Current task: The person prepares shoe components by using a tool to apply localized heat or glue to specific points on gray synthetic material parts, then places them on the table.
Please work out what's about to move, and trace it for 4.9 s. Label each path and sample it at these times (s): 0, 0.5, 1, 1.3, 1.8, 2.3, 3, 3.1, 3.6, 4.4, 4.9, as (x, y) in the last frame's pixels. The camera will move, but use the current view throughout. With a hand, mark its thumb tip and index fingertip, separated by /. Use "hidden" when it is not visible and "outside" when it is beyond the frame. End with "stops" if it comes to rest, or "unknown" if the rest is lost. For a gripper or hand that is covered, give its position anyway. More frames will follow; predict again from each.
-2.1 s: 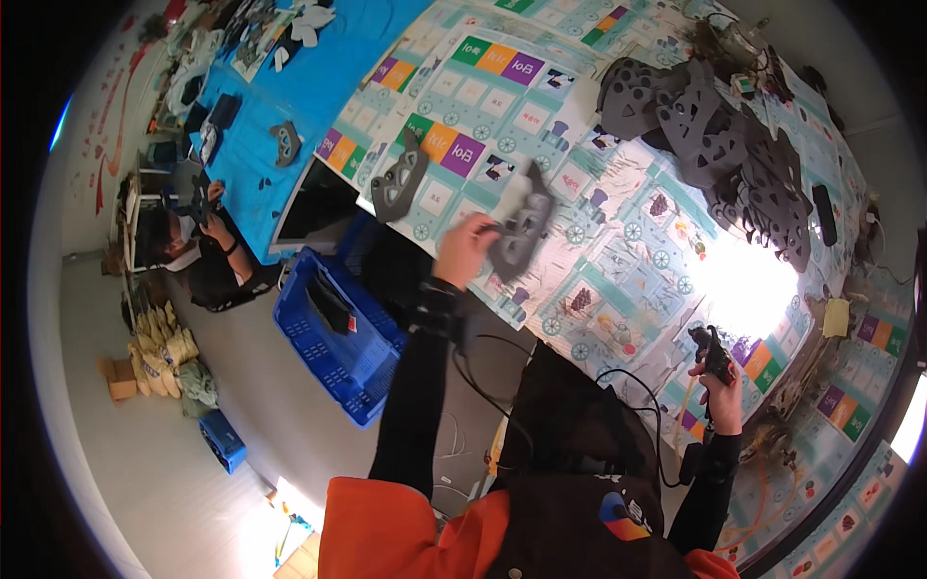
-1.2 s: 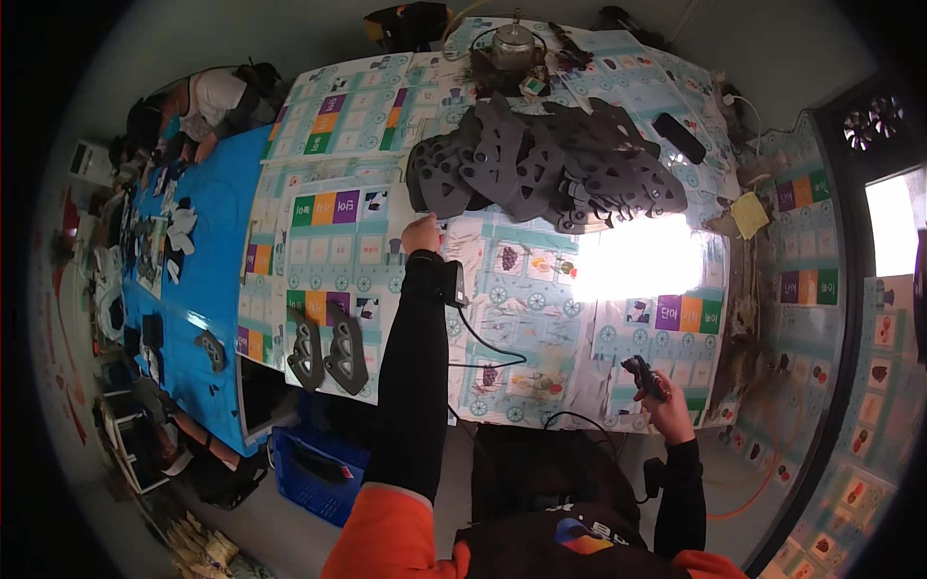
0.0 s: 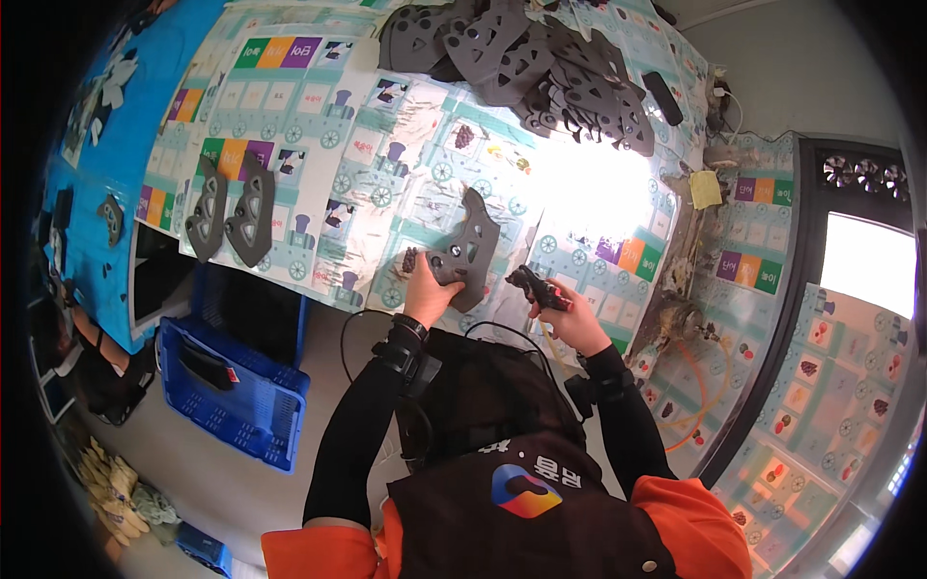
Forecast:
black and red glue spray gun: (539, 288) (541, 287) (516, 288) (519, 279) (512, 280) (512, 279) (524, 268) (528, 265) (534, 255) (538, 240) (540, 234)
gray perforated shoe panel: (466, 253) (487, 241) (481, 233) stops
left hand: (460, 276)/(441, 263) (466, 265)/(461, 252) (466, 253)/(461, 241) (468, 251)/(466, 233) stops
right hand: (541, 313)/(536, 286) (543, 310)/(536, 286) (518, 311)/(517, 283) (522, 301)/(519, 274) (522, 302)/(514, 282) (522, 299)/(516, 282) (528, 289)/(524, 262) (530, 286)/(527, 259) (536, 278)/(531, 252) (537, 263)/(536, 238) (536, 257)/(534, 235)

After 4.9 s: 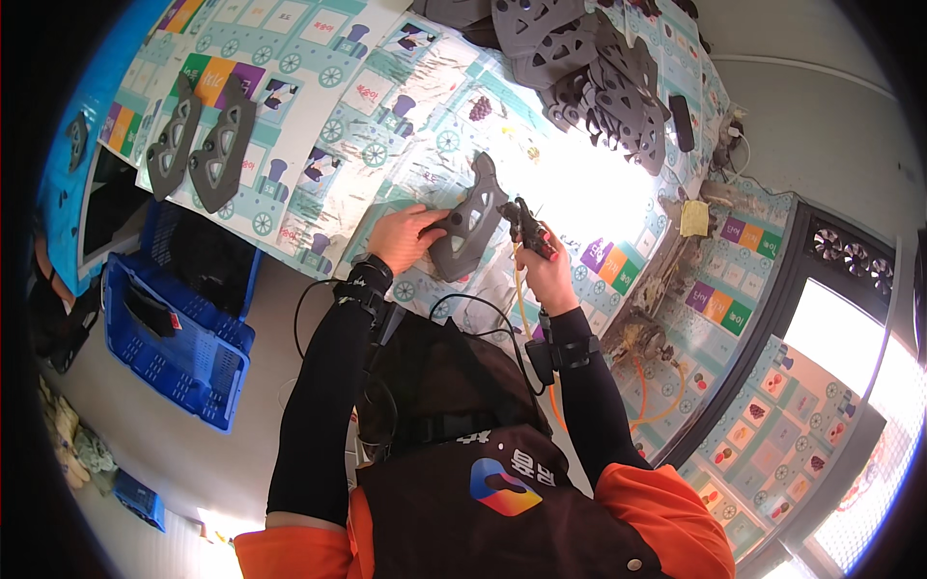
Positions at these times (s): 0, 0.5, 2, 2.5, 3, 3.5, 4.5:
black and red glue spray gun: (527, 229) (520, 228) (503, 249) (499, 255) (490, 261) (503, 267) (559, 300)
gray perforated shoe panel: (472, 219) (472, 219) (472, 219) (475, 217) (473, 218) (463, 217) (274, 166)
gray perforated shoe panel: (536, 16) (536, 16) (536, 16) (536, 16) (536, 16) (536, 16) (555, 10)
left hand: (443, 232)/(447, 210) (443, 231)/(447, 211) (442, 230)/(446, 212) (443, 230)/(447, 211) (443, 230)/(447, 212) (436, 235)/(440, 219) (484, 54)/(463, 57)
right hand: (519, 252)/(519, 227) (515, 250)/(517, 225) (504, 274)/(499, 257) (501, 277)/(498, 252) (495, 284)/(488, 262) (498, 295)/(494, 274) (553, 320)/(553, 304)

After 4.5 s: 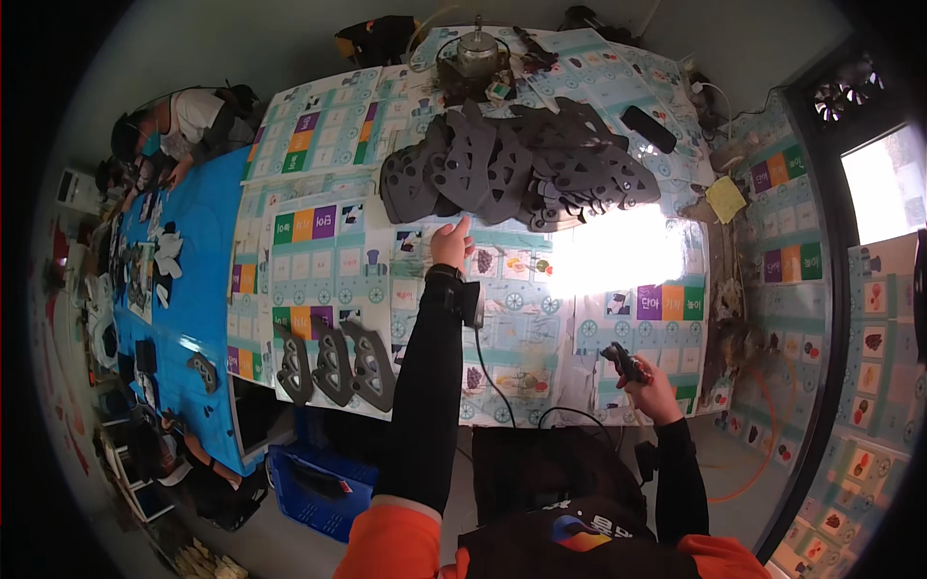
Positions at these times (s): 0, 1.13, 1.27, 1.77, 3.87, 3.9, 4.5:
black and red glue spray gun: (626, 365) (589, 372) (585, 374) (559, 385) (571, 359) (570, 358) (569, 346)
gray perforated shoe panel: (463, 162) (527, 356) (528, 361) (515, 359) stops
left hand: (463, 215)/(456, 221) (510, 364)/(494, 350) (513, 369)/(501, 356) (513, 366)/(497, 365) stops
right hand: (628, 384)/(623, 371) (595, 392)/(590, 367) (589, 394)/(585, 369) (570, 398)/(562, 377) (576, 378)/(569, 355) (576, 377)/(569, 355) (576, 366)/(565, 345)

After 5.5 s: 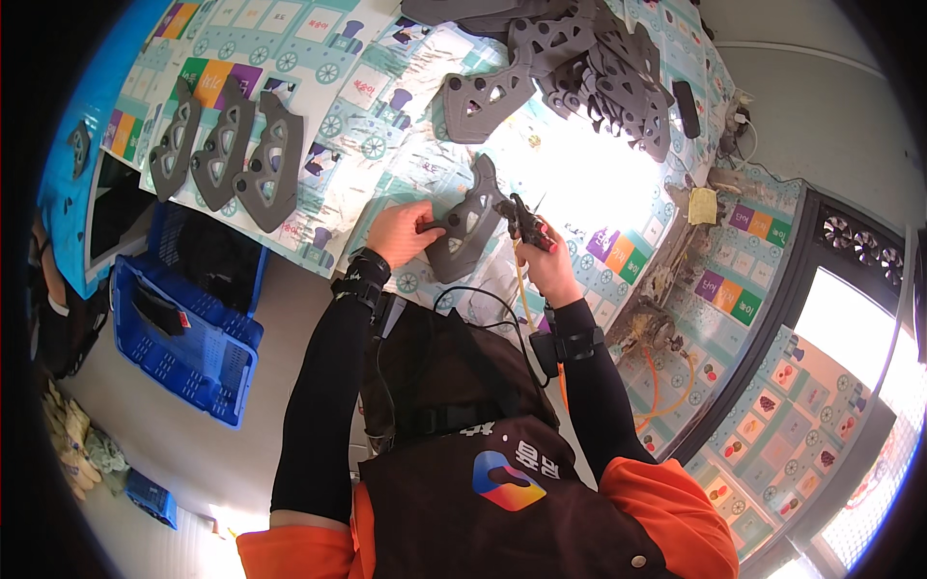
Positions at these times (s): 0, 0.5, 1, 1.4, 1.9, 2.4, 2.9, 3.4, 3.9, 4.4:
black and red glue spray gun: (526, 224) (519, 222) (517, 230) (521, 237) (507, 233) (499, 244) (497, 251) (494, 250) (484, 261) (537, 254)
right hand: (520, 245)/(524, 214) (515, 242)/(517, 212) (515, 253)/(512, 226) (514, 260)/(514, 231) (506, 255)/(503, 227) (504, 270)/(494, 251) (502, 276)/(497, 247) (493, 273)/(486, 246) (492, 281)/(484, 268) (536, 285)/(527, 262)

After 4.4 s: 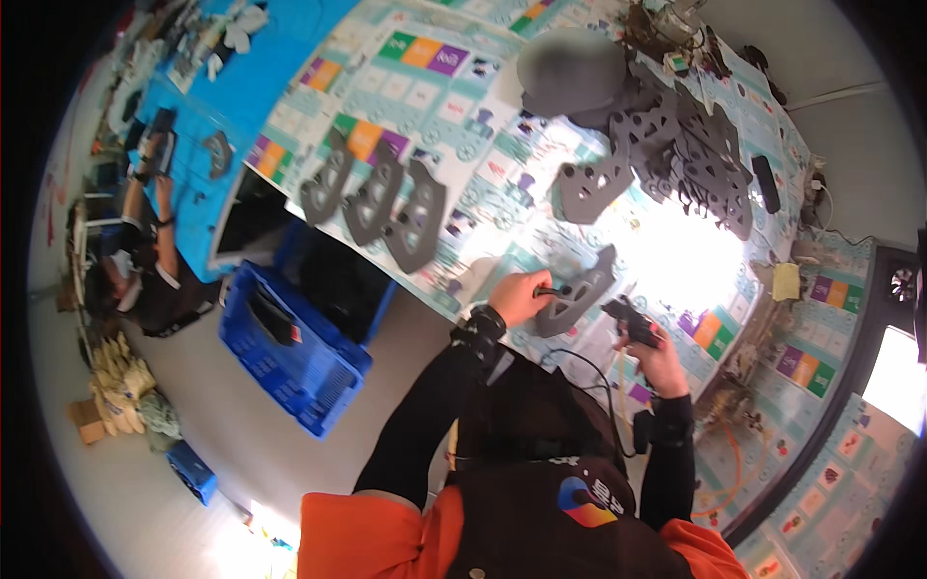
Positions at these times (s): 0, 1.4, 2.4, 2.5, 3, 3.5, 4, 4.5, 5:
black and red glue spray gun: (633, 323) (631, 349) (588, 332) (587, 332) (592, 332) (605, 327) (605, 327) (604, 325) (618, 314)
gray perforated shoe panel: (578, 294) (464, 124) stops
gray perforated shoe panel: (594, 185) (583, 289) stops
right hand: (630, 349)/(624, 330) (627, 371)/(631, 347) (594, 351)/(591, 330) (593, 351)/(589, 330) (597, 351)/(593, 332) (604, 345)/(603, 325) (604, 348)/(602, 324) (604, 344)/(600, 332) (614, 334)/(610, 324)

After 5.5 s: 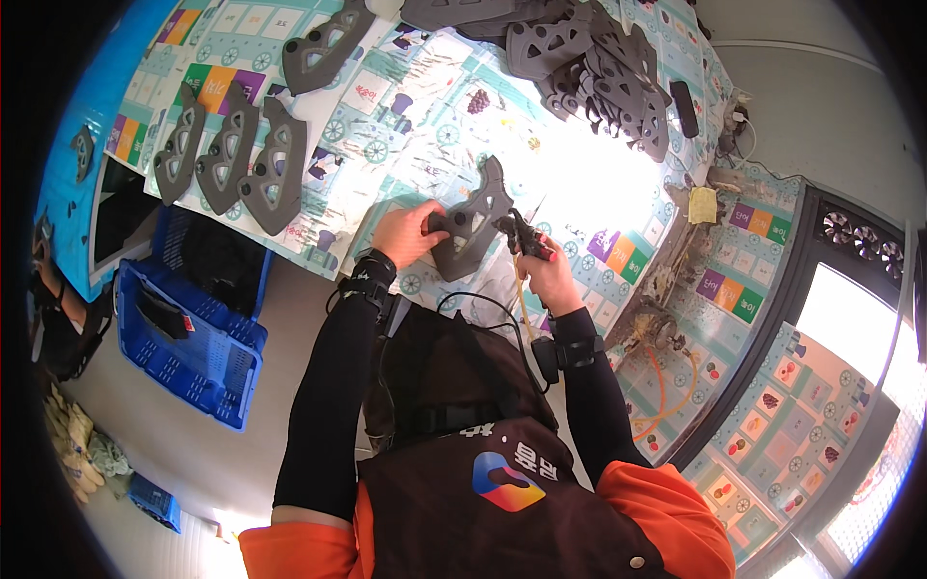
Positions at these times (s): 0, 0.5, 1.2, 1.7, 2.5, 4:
black and red glue spray gun: (524, 236) (529, 229) (527, 222) (524, 229) (513, 232) (496, 247)
right hand: (522, 259)/(517, 250) (526, 255)/(523, 242) (523, 247)/(520, 234) (520, 252)/(516, 240) (513, 255)/(508, 245) (496, 271)/(488, 246)

